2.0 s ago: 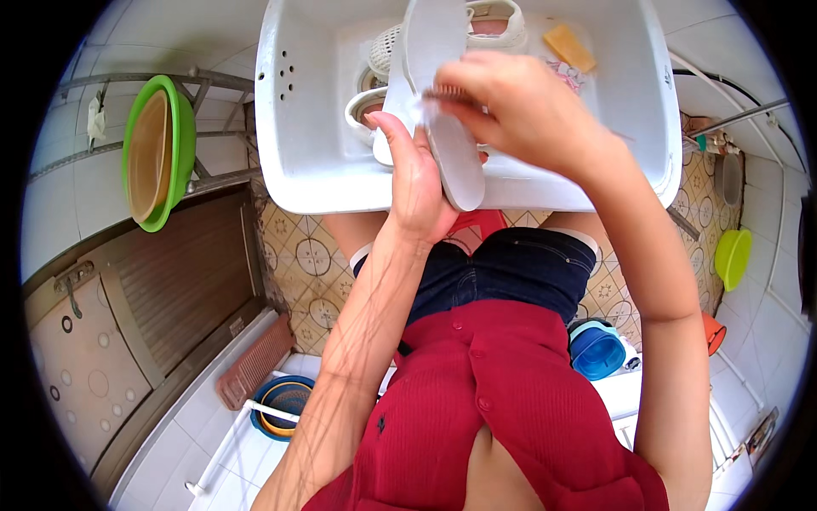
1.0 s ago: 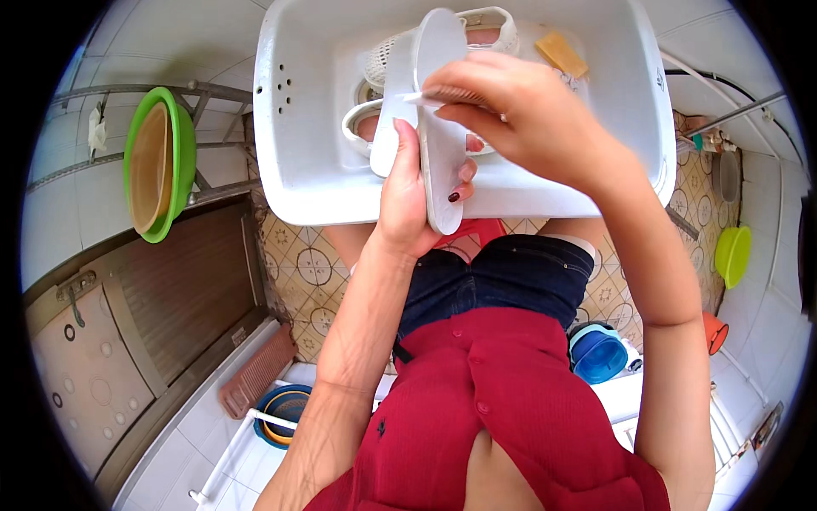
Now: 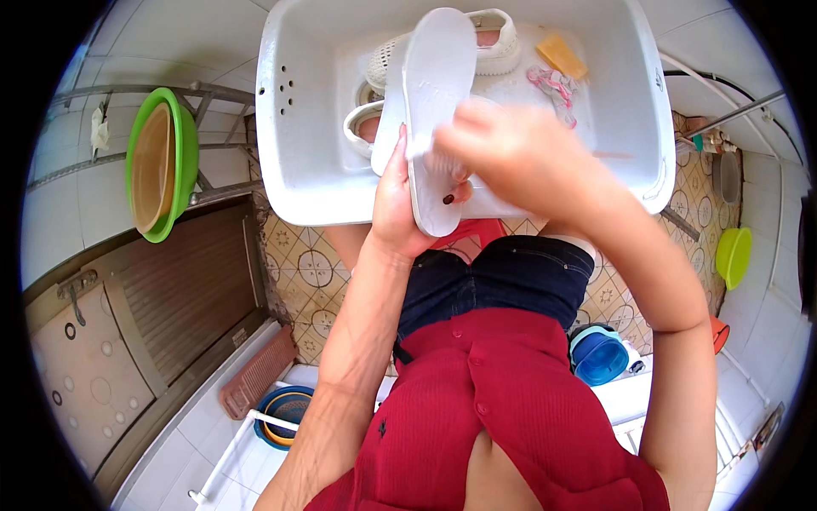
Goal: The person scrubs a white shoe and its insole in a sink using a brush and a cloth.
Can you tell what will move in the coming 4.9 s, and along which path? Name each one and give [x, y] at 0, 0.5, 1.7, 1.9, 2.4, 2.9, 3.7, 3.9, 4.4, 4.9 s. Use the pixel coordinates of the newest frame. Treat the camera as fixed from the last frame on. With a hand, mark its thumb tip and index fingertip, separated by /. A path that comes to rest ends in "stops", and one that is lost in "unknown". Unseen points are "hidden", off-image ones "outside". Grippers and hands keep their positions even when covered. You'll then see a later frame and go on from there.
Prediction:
brown comb-brush with white bristles: [449, 151] [465, 89] [498, 74] [503, 74] [461, 86] [438, 128] [572, 83] [569, 87] [432, 109] [470, 82]
white insole: [437, 118] [441, 123] [424, 157] [438, 156] [443, 180] [446, 176] [440, 90] stops
white insole: [392, 105] [392, 105] [392, 105] [392, 105] [392, 105] [392, 105] [390, 113] [381, 93] [441, 175] [441, 184]
left hand: [391, 130]/[435, 112] [394, 125]/[450, 104] [420, 183]/[431, 140] [431, 172]/[438, 128] [394, 123]/[446, 108] [400, 126]/[443, 112] [403, 76]/[369, 68] [379, 59]/[369, 56] [426, 129]/[429, 95] [427, 156]/[429, 109]
right hand: [470, 166]/[461, 146] [459, 97]/[460, 88] [470, 89]/[468, 67] [482, 85]/[481, 63] [453, 89]/[454, 82] [438, 132]/[435, 121] [560, 75]/[548, 74] [554, 82]/[544, 76] [456, 111]/[436, 90] [472, 91]/[457, 76]

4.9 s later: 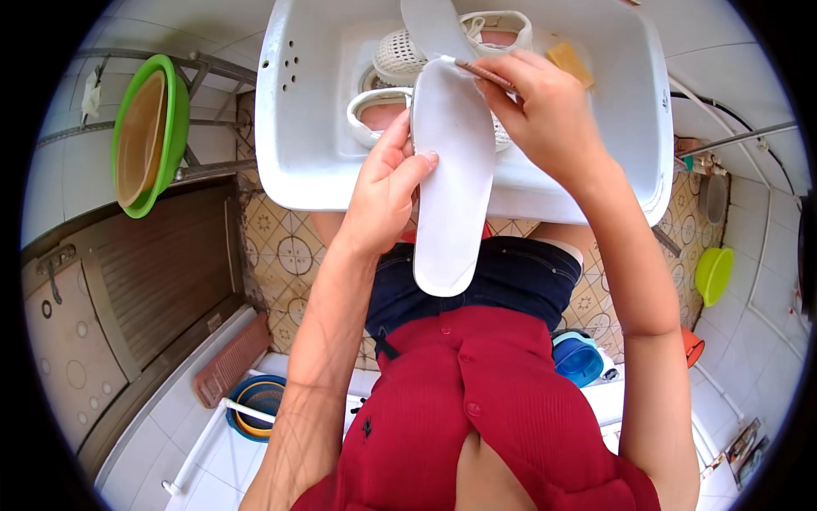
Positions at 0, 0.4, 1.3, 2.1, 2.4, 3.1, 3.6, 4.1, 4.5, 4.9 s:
brown comb-brush with white bristles: [488, 77] [489, 90] [507, 91] [558, 162] [545, 184] [528, 158] [543, 141] [534, 137] [517, 149] [555, 135]
white insole: [453, 176] [461, 161] [480, 182] [470, 241] [485, 240] stops
left hand: [435, 147]/[439, 99] [437, 137]/[447, 96] [451, 145]/[459, 108] [472, 202]/[463, 179] [481, 203]/[474, 182] [487, 200]/[472, 186] [487, 201]/[471, 189] [488, 198]/[472, 186] [489, 200]/[472, 189] [488, 199]/[471, 174]
right hand: [488, 86]/[475, 69] [475, 99]/[482, 90] [495, 96]/[497, 84] [543, 165]/[545, 149] [540, 185]/[542, 178] [515, 160]/[522, 157] [532, 146]/[539, 146] [527, 138]/[534, 138] [503, 146]/[511, 145] [543, 136]/[547, 131]

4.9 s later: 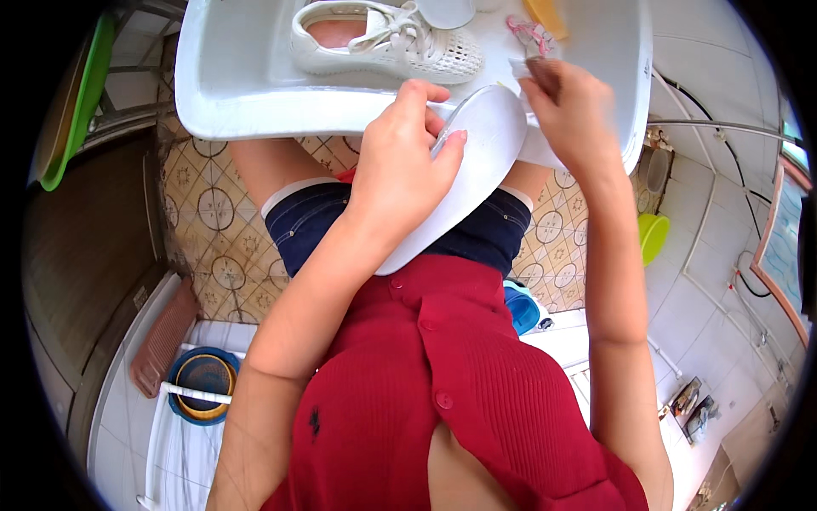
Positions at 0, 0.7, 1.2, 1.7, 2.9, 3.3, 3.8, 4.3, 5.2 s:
brown comb-brush with white bristles: [540, 77] [594, 106] [519, 121] [474, 103] [450, 115] [461, 104] [480, 97] [463, 131] [509, 112]
white insole: [465, 179] [454, 132] [440, 113] [445, 127] [440, 123] [439, 124] [445, 125] [429, 124] [448, 126]
left hand: [458, 133]/[440, 103] [431, 100]/[426, 88] [410, 124]/[411, 100] [410, 133]/[402, 122] [409, 134]/[398, 123] [405, 132]/[394, 122] [408, 135]/[395, 123] [408, 133]/[399, 118] [415, 136]/[402, 125]
right hand: [527, 74]/[529, 71] [567, 100]/[572, 88] [501, 119]/[515, 104] [477, 110]/[476, 95] [464, 120]/[467, 105] [464, 111]/[467, 97] [481, 100]/[491, 86] [462, 143]/[447, 124] [493, 121]/[504, 109]

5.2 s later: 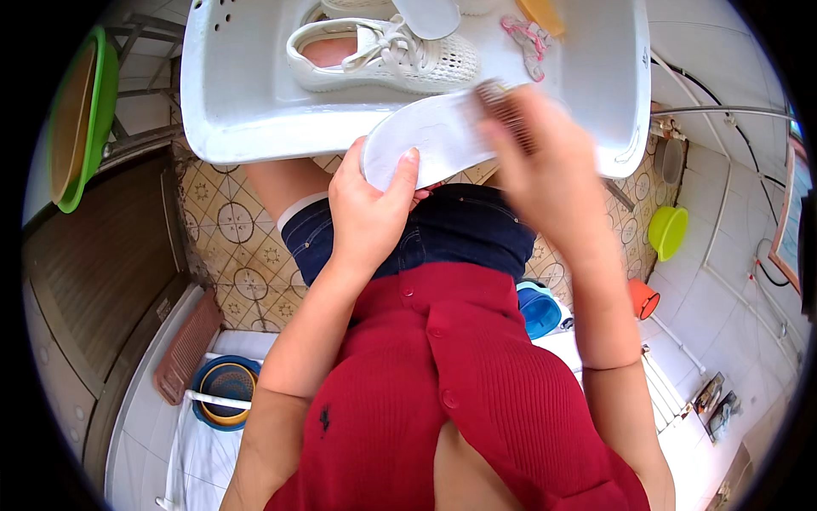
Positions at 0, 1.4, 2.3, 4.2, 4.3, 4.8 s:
brown comb-brush with white bristles: [503, 115] [481, 83] [599, 64] [470, 33] [485, 27] [479, 21]
white insole: [449, 133] [451, 117] outside hidden hidden hidden
white perforated sneaker: [383, 56] [383, 56] [387, 56] [401, 62] [402, 63] [408, 63]
left hand: [413, 147]/[402, 136] [413, 161]/[424, 124] [343, 19]/[303, 10] [427, 80]/[414, 58] [430, 77]/[415, 54] [434, 78]/[421, 55]
right hand: [488, 126]/[498, 113] [483, 91]/[491, 74] [591, 59]/[588, 49] [484, 49]/[482, 33] [498, 41]/[493, 21] [496, 38]/[491, 22]

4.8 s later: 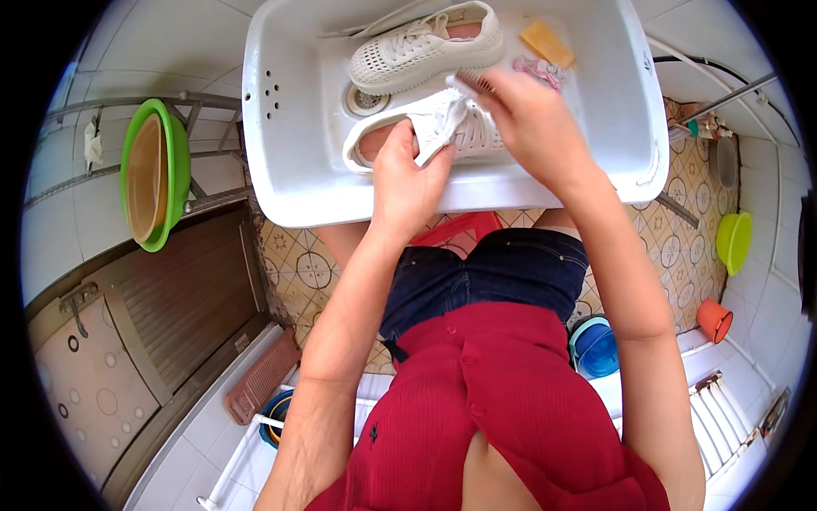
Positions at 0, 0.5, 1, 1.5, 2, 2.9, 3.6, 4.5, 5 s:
brown comb-brush with white bristles: [472, 84] [434, 124] [506, 80] [460, 116] [468, 115] [465, 121] [451, 131] [450, 122] [429, 122]
white perforated sneaker: [434, 128] [434, 130] [442, 127] [435, 128] [431, 130] [434, 124] [444, 119] [454, 84] [463, 81]
left hand: [451, 142]/[438, 123] [444, 151]/[429, 132] [452, 143]/[436, 121] [446, 143]/[432, 122] [449, 144]/[432, 123] [445, 141]/[428, 118] [446, 151]/[429, 115] [410, 111]/[420, 98] [396, 105]/[410, 96]
right hand: [491, 96]/[483, 82] [465, 132]/[453, 123] [506, 90]/[498, 74] [475, 122]/[467, 113] [476, 120]/[469, 103] [489, 133]/[473, 115] [480, 137]/[463, 113] [472, 117]/[476, 107] [441, 130]/[447, 120]

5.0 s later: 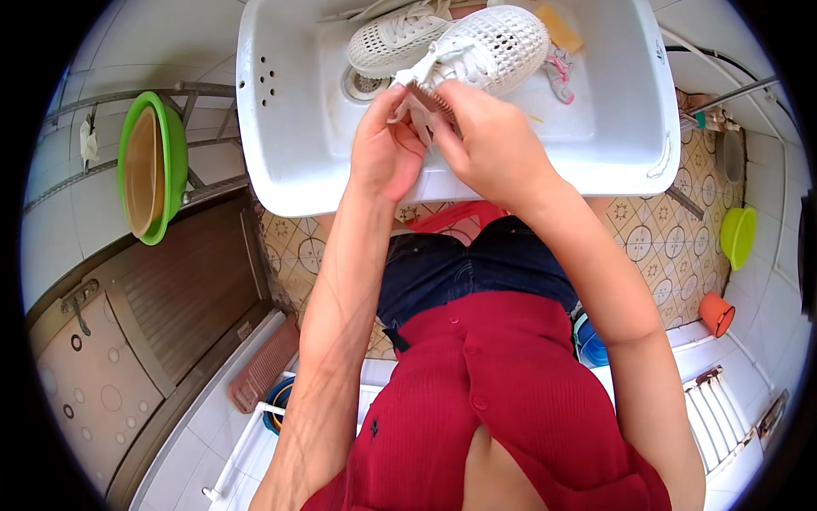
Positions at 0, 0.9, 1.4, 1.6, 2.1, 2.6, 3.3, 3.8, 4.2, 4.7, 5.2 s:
brown comb-brush with white bristles: [431, 106] [505, 136] [472, 81] [463, 74] [442, 19] [510, 72] [546, 59] [574, 81] [501, 98] [505, 104] [551, 97]
white perforated sneaker: [467, 64] [427, 58] [419, 47] [415, 41] [432, 87] [449, 83] [446, 86] [460, 95] [416, 106] [397, 126] [405, 128]
left hand: [396, 90]/[411, 79] [377, 82]/[398, 66] [373, 82]/[394, 66] [383, 74]/[400, 62] [435, 95]/[435, 73] [427, 92]/[433, 80] [436, 115]/[424, 86] [439, 93]/[452, 85] [451, 138]/[455, 116] [443, 159]/[451, 140] [451, 163]/[457, 138]
right hand: [444, 115]/[451, 105] [514, 138]/[526, 131] [445, 126]/[460, 78] [442, 113]/[456, 67] [454, 51]/[445, 10] [515, 94]/[522, 86] [531, 79]/[541, 73] [570, 89]/[574, 84] [497, 118]/[503, 102] [499, 114]/[498, 99] [543, 101]/[551, 104]

